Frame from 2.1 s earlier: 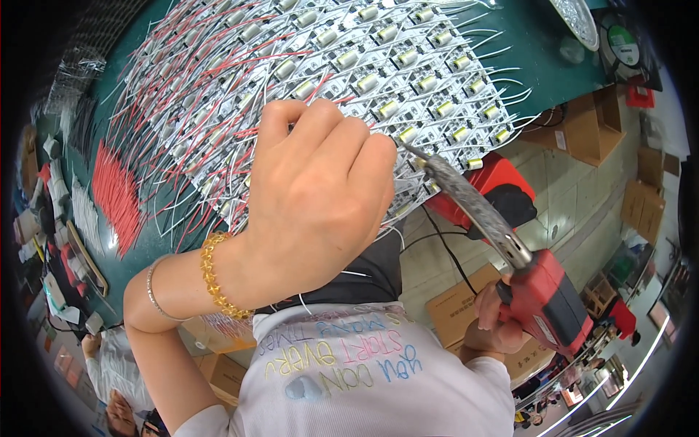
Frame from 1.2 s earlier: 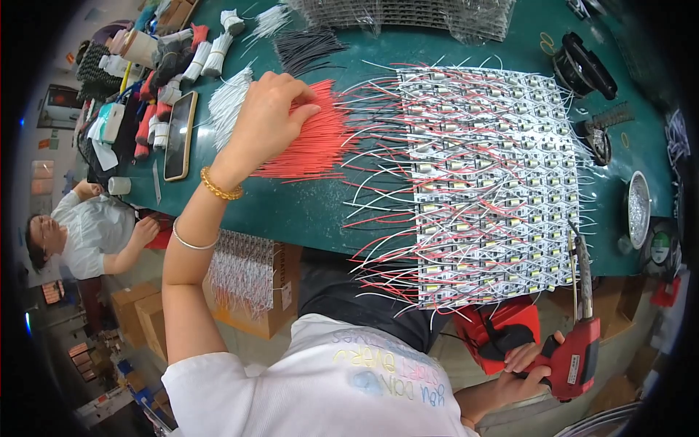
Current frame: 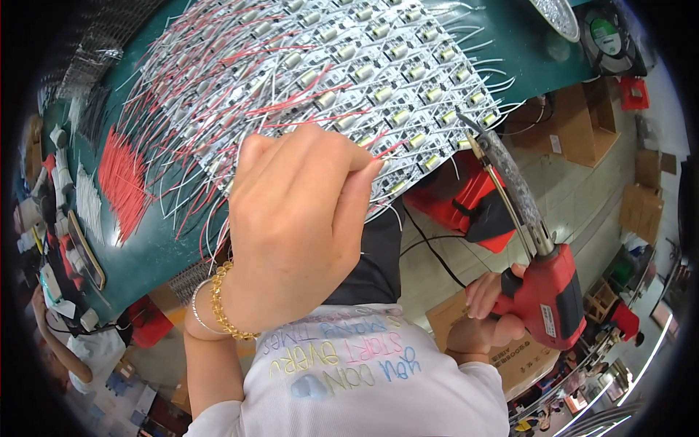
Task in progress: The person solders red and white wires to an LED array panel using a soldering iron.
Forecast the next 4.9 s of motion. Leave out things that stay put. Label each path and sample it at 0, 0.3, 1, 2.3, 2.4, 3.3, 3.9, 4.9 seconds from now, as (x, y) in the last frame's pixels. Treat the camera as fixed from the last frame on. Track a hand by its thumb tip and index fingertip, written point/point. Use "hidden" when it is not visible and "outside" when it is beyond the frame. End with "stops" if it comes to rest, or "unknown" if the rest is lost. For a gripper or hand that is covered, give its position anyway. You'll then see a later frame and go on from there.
red soldering gun: (548, 273) (535, 278) (539, 276) (530, 285) (530, 283) (546, 286) (515, 287) (564, 250)
small bunch of red wires: (369, 161) (354, 175) (379, 158) (369, 171) (368, 171) (414, 182) (408, 180) (236, 212)
left hand: (350, 168)/(354, 172) (362, 169)/(357, 178) (363, 165)/(370, 163) (381, 164)/(369, 167) (381, 163)/(368, 167) (403, 191)/(397, 190) (399, 184)/(391, 190) (232, 203)/(233, 204)
right hand: (520, 342)/(511, 246) (527, 349)/(514, 264) (533, 348)/(516, 268) (516, 342)/(502, 282) (512, 344)/(503, 281) (524, 352)/(512, 273) (498, 341)/(485, 303) (526, 318)/(514, 236)

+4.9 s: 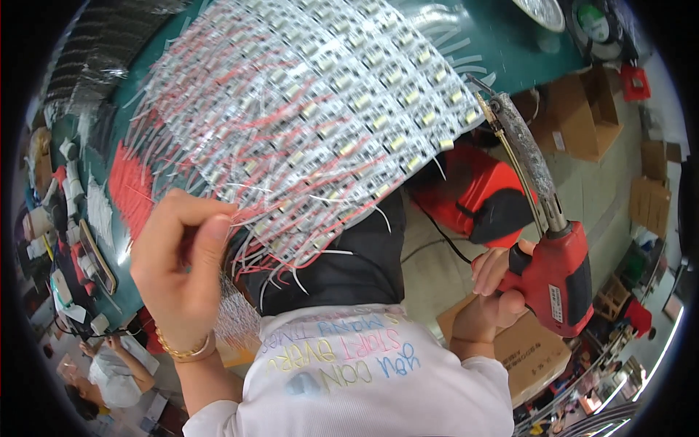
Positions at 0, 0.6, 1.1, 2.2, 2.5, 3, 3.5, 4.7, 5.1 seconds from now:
red soldering gun: (559, 249) hidden outside outside outside outside outside outside outside
small bunch of red wires: (232, 217) (204, 17) (221, 9) (220, 14) (208, 12) outside (257, 3) stops
left hand: (227, 209)/(228, 210) (195, 20)/(201, 18) outside/(226, 8) (234, 3)/(229, 13) (218, 2)/(217, 11) outside outside/(263, 1) stops
right hand: (519, 321)/(508, 237) (613, 157)/(623, 83) outside (398, 29)/(413, 25) outside/(420, 5) outside/(437, 10) (448, 2)/(445, 22) (426, 26)/(426, 36) (410, 42)/(422, 40)

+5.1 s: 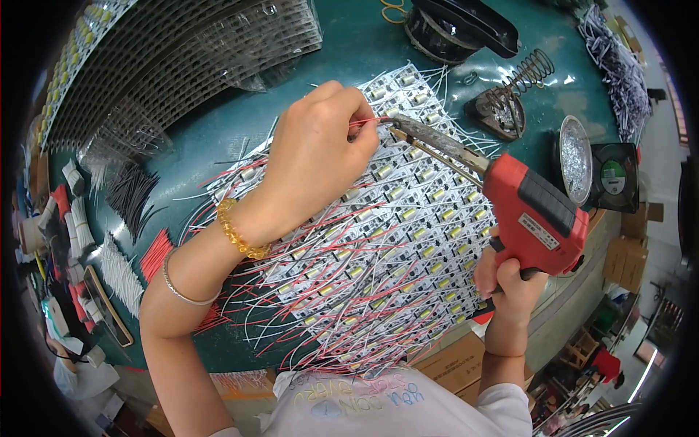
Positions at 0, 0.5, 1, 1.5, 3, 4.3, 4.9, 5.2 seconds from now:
red soldering gun: (510, 186) (539, 200) (548, 215) (529, 210) (577, 243) (544, 235) (549, 238) (561, 240)
small bunch of red wires: (358, 123) (360, 123) (368, 137) (374, 149) hidden hidden hidden hidden
small bunch of red wires: hidden hidden hidden hidden hidden (373, 153) (381, 147) (399, 156)
left hand: (370, 123)/(363, 121) (371, 123)/(362, 124) (386, 137)/(378, 136) (377, 144)/(374, 140) (151, 228)/(144, 218) (387, 158)/(368, 157) (388, 157)/(375, 154) (403, 165)/(392, 162)
right hand: (499, 260)/(496, 226) (540, 279)/(514, 221) (546, 296)/(522, 234) (534, 291)/(510, 234) (560, 300)/(550, 243) (538, 309)/(521, 246) (538, 311)/(518, 257) (549, 316)/(527, 256)

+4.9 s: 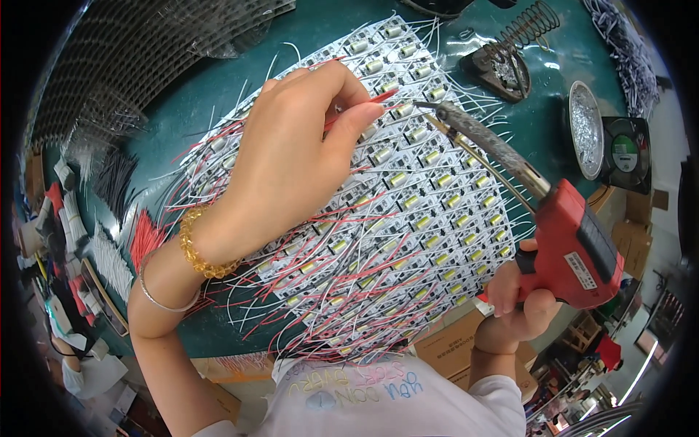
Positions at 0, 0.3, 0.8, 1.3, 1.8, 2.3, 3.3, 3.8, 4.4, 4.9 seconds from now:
red soldering gun: (560, 212) (573, 216) (577, 221) (562, 212) (572, 215) (571, 214) (541, 209) (541, 209) (539, 204) (551, 209)
small bunch of red wires: (360, 107) (381, 115) (362, 112) (376, 115) (379, 101) (392, 101) (353, 122) stops
left hand: (369, 118)/(355, 115) (387, 125)/(373, 122) (371, 124)/(361, 120) (375, 125)/(364, 117) (379, 110)/(365, 112) (396, 113)/(377, 114) (367, 125)/(352, 122) (372, 124)/(349, 122) (370, 124)/(347, 123) (366, 124)/(346, 126)
right hand: (548, 298)/(524, 233) (560, 304)/(534, 232) (560, 306)/(537, 232) (548, 304)/(528, 224) (556, 302)/(531, 224) (554, 298)/(532, 224) (545, 300)/(519, 235) (532, 300)/(523, 229) (538, 295)/(519, 234) (544, 297)/(523, 225)

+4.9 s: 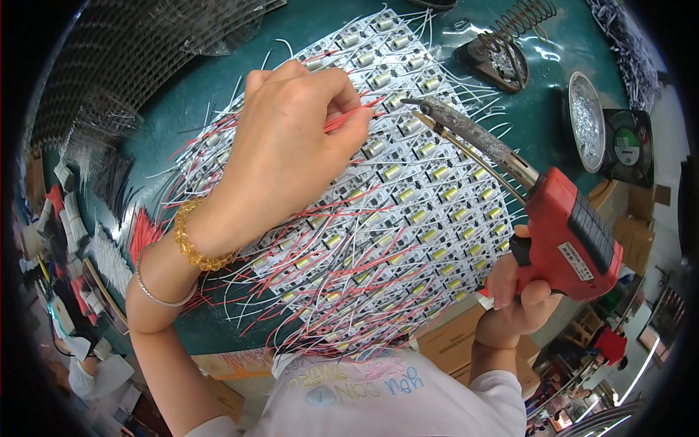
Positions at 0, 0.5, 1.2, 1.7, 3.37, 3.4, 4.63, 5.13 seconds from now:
red soldering gun: (552, 201) (574, 225) (571, 236) (537, 228) (532, 249) (531, 249) (551, 282) (538, 275)
small bunch of red wires: (344, 118) (388, 135) (360, 145) (375, 151) (388, 157) (387, 157) (410, 185) (414, 180)
left hand: (362, 116)/(342, 119) (390, 136)/(382, 132) (385, 138)/(370, 141) (383, 146)/(370, 150) (394, 158)/(381, 154) (394, 159)/(381, 155) (409, 188)/(396, 195) (413, 184)/(403, 192)
right hand: (545, 291)/(524, 217) (561, 306)/(538, 233) (554, 312)/(533, 242) (523, 315)/(517, 241) (529, 322)/(508, 267) (526, 322)/(506, 268) (535, 349)/(522, 282) (526, 343)/(512, 281)

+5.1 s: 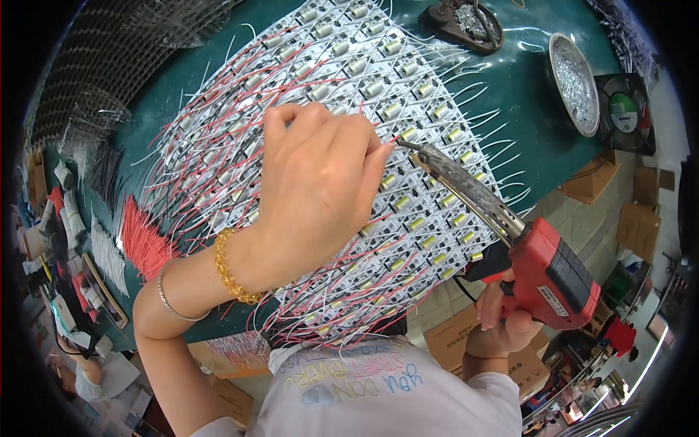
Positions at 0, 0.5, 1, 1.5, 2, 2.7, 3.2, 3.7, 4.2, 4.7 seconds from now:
red soldering gun: (535, 248) (543, 250) (538, 245) (540, 244) (535, 244) (542, 257) (554, 264) (536, 272) stops
small bunch of red wires: (382, 145) (384, 144) (384, 142) (385, 145) (375, 152) (366, 157) (398, 168) (372, 191) (369, 190) (396, 171)
left hand: (383, 150)/(370, 157) (382, 149)/(369, 156) (382, 148)/(371, 153) (379, 154)/(368, 159) (380, 151)/(368, 159) (384, 149)/(372, 157) (395, 170)/(391, 173) (392, 175)/(381, 184) (390, 177)/(380, 183) (386, 174)/(381, 177)
right hand: (525, 326)/(507, 259) (531, 332)/(514, 255) (531, 326)/(510, 257) (533, 323)/(512, 251) (533, 321)/(510, 253) (524, 327)/(511, 255) (536, 335)/(521, 263) (524, 338)/(512, 268) (523, 337)/(508, 269) (524, 335)/(506, 269)

